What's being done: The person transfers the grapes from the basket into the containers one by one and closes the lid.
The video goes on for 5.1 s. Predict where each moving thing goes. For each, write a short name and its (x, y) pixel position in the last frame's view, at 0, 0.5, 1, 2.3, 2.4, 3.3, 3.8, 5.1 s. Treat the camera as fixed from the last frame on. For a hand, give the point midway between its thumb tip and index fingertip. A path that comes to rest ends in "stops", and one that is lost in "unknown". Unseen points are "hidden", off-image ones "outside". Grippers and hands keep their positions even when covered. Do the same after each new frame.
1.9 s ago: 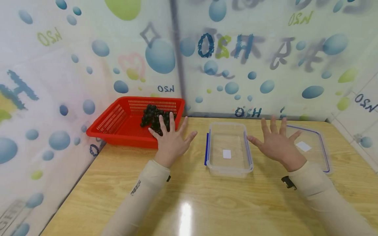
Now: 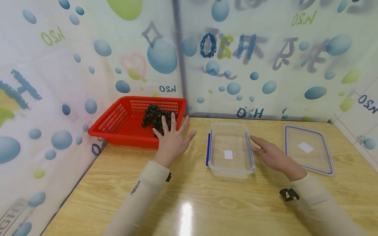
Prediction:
left hand: (189, 124) (187, 122) (170, 115) (164, 124) (164, 123) (164, 121) (160, 115) (155, 110)

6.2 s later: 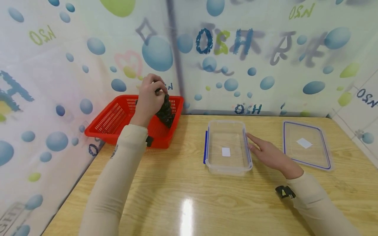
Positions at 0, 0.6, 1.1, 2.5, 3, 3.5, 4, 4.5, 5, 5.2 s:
large bunch of dark grapes: (164, 109) (209, 111) (224, 119) (231, 143) (232, 143) (231, 144) (230, 143) (228, 145) stops
left hand: (161, 91) (212, 101) (228, 112) (235, 140) (237, 139) (237, 142) (236, 140) (236, 139) (210, 110) (188, 102)

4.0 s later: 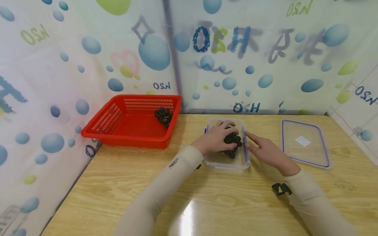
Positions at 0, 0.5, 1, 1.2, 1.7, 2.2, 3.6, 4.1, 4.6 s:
small bunch of dark grapes: (163, 116) (163, 116) (163, 116) (164, 116) (165, 115) (165, 119) (158, 110) (178, 101) (221, 134)
left hand: (235, 140) (234, 138) (208, 109) (185, 101) (165, 112) (168, 123) (157, 110) (174, 104) (215, 140)

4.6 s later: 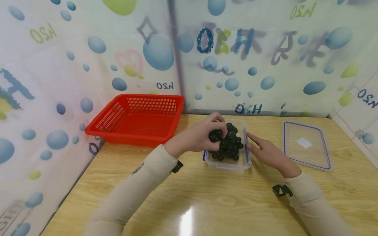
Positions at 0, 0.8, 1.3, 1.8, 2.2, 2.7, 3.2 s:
small bunch of dark grapes: (224, 134) (232, 149) stops
left hand: (217, 140) (230, 155) (235, 155) (236, 153) (240, 151) (240, 146) (240, 149)

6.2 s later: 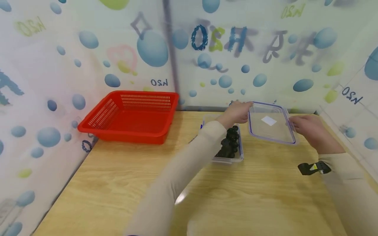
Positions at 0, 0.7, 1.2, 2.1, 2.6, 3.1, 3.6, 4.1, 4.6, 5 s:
clear lid with blue seal: (271, 123) (225, 128) (222, 130) (233, 92) (237, 94) (227, 121) (224, 130) (223, 133) stops
left hand: (248, 107) (200, 115) (197, 118) (205, 94) (199, 93) (203, 112) (203, 121) (203, 125) stops
right hand: (285, 119) (240, 122) (237, 123) (255, 96) (261, 100) (245, 113) (240, 124) (238, 128) stops

